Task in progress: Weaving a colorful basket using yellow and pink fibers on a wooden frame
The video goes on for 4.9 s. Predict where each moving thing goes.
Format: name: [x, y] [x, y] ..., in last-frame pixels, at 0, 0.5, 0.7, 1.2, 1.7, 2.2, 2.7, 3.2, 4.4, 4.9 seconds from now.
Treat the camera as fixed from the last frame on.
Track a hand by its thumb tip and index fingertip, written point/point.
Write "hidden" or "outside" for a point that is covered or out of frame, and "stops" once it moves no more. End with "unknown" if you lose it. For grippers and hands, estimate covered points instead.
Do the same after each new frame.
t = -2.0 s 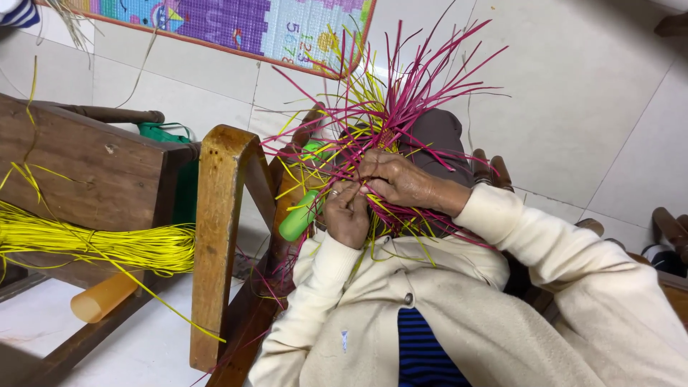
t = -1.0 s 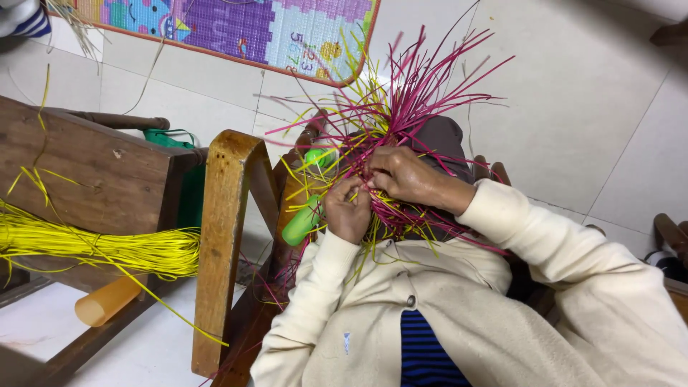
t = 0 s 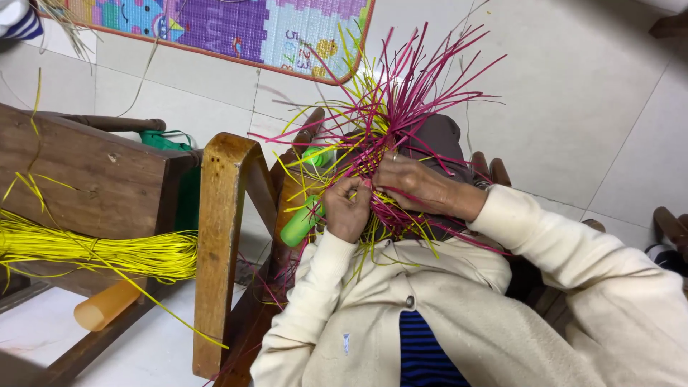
left hand: [364, 185]/[371, 185] [365, 183]/[369, 179] [369, 183]/[372, 176] [365, 186]/[369, 184] [374, 180]/[376, 181] [375, 178]/[378, 176] [376, 173]/[381, 178] [375, 179]/[376, 173] [379, 173]/[378, 176] [374, 167]/[373, 170]
right hand: [374, 185]/[377, 190] [372, 169]/[376, 168] [369, 178]/[365, 172] [375, 188]/[371, 190] [383, 194]/[387, 202] [379, 177]/[373, 177] [376, 160]/[381, 159] [384, 199]/[398, 196] [381, 170]/[378, 168] [379, 171]/[380, 172]

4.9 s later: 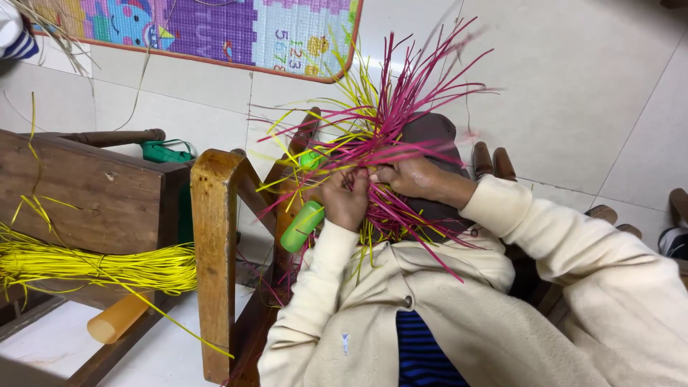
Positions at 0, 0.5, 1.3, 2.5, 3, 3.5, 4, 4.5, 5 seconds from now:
left hand: [363, 172]/[363, 174] [362, 190]/[355, 179] [358, 179]/[364, 183] [365, 174]/[366, 178] [361, 173]/[361, 174] [361, 177]/[365, 173] [366, 174]/[371, 175] [360, 173]/[366, 180] [361, 176]/[364, 182]
right hand: [368, 177]/[369, 177] [327, 223]/[330, 224] [366, 181]/[359, 182] [363, 158]/[366, 160] [365, 167]/[368, 169] [372, 160]/[364, 163] [376, 167]/[379, 170] [351, 151]/[358, 156] [343, 134]/[338, 130]

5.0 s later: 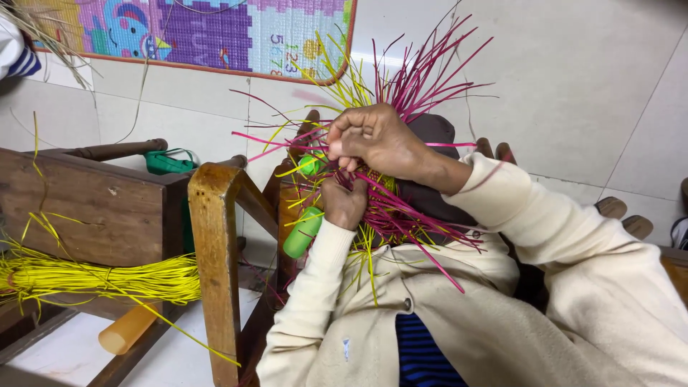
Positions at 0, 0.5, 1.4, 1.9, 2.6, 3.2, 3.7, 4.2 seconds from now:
pink and yellow woven basket: [376, 177] [376, 176] [375, 177] [372, 175] [364, 185] stops
left hand: [359, 181]/[362, 187] [359, 182]/[365, 178] [363, 176]/[367, 174] [361, 173]/[358, 179] [340, 193]/[339, 194] [340, 200]/[342, 192] [342, 203]/[345, 196] [346, 197]/[349, 193]
right hand: [335, 144]/[330, 141] [367, 167]/[366, 167] [368, 172]/[360, 167] [371, 217]/[372, 231] [376, 216]/[356, 225] [352, 202]/[341, 200] [337, 208]/[336, 204] [352, 216]/[355, 221]

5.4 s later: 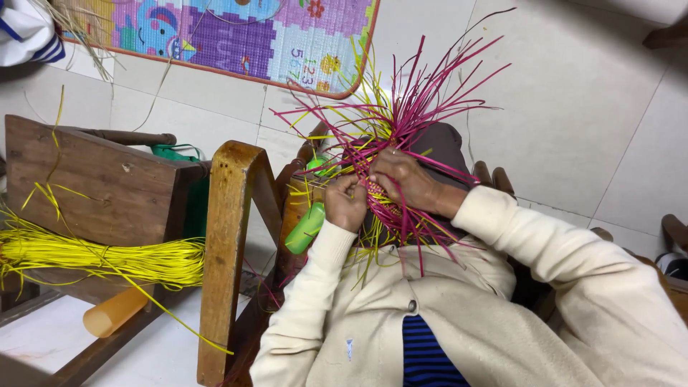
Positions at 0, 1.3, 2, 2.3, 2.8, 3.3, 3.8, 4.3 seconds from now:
left hand: [362, 183]/[366, 177] [369, 180]/[372, 175] [371, 173]/[370, 182] [355, 169]/[357, 182] [369, 189]/[364, 179] [362, 187]/[363, 186] [357, 189]/[365, 188] [355, 184]/[360, 190]
right hand: [372, 176]/[372, 179] [373, 170]/[373, 168] [374, 176]/[373, 165] [382, 218]/[380, 184] [374, 209]/[367, 181] [366, 185]/[359, 182] [363, 178]/[369, 178] [372, 206]/[376, 206]

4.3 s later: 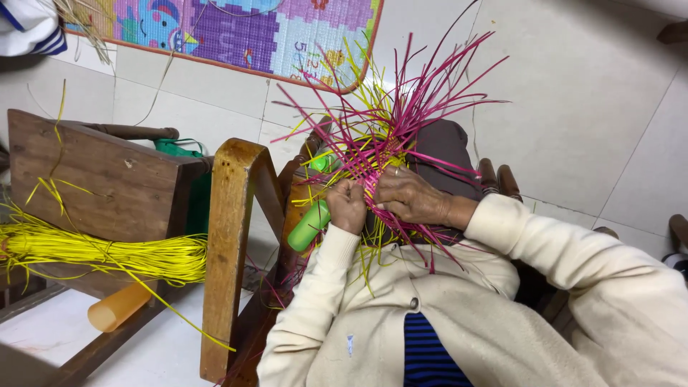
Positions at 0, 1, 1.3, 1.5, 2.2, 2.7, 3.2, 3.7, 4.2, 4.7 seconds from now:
pink and yellow woven basket: [380, 174] [383, 174] [374, 175] [367, 180] [367, 184] [376, 189] [370, 185] [371, 185] [369, 185] [370, 191]
left hand: [358, 183]/[363, 189] [377, 178]/[380, 185] [366, 193]/[360, 187] [351, 207]/[351, 210] [341, 204]/[339, 202] [356, 206]/[353, 209] [355, 197]/[351, 195] [349, 197]/[349, 192] [349, 204]/[350, 205] [349, 203]/[349, 220]
right hand: [374, 207]/[379, 206] [389, 207]/[391, 201] [381, 219]/[384, 216] [377, 228]/[376, 224] [373, 254]/[382, 233] [369, 239]/[373, 227] [355, 201]/[346, 198] [348, 214]/[344, 215] [334, 243]/[328, 242] [345, 197]/[343, 199]

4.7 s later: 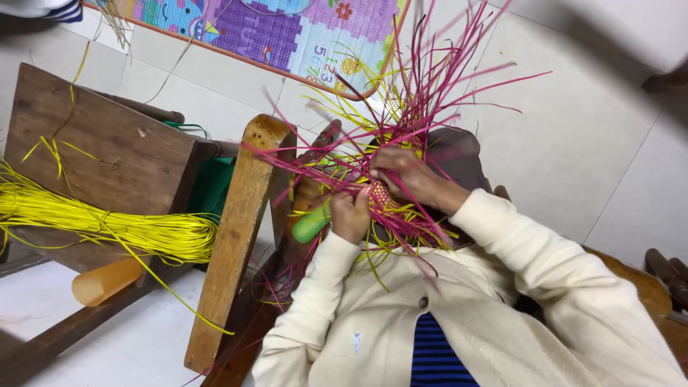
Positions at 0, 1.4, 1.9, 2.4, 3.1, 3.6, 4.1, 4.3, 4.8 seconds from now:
left hand: [364, 190]/[361, 208] [373, 181]/[378, 181] [373, 179]/[379, 184] [368, 182]/[371, 182] [366, 177]/[366, 183] [358, 179]/[356, 178] [357, 185]/[352, 184] [349, 189]/[348, 185] [366, 189]/[361, 188]
right hand: [369, 176]/[367, 178] [381, 177]/[374, 177] [390, 182]/[376, 178] [372, 165]/[371, 165] [398, 281]/[398, 285] [511, 301]/[481, 300] [603, 306]/[568, 293] [602, 287]/[620, 259] [400, 189]/[399, 187]

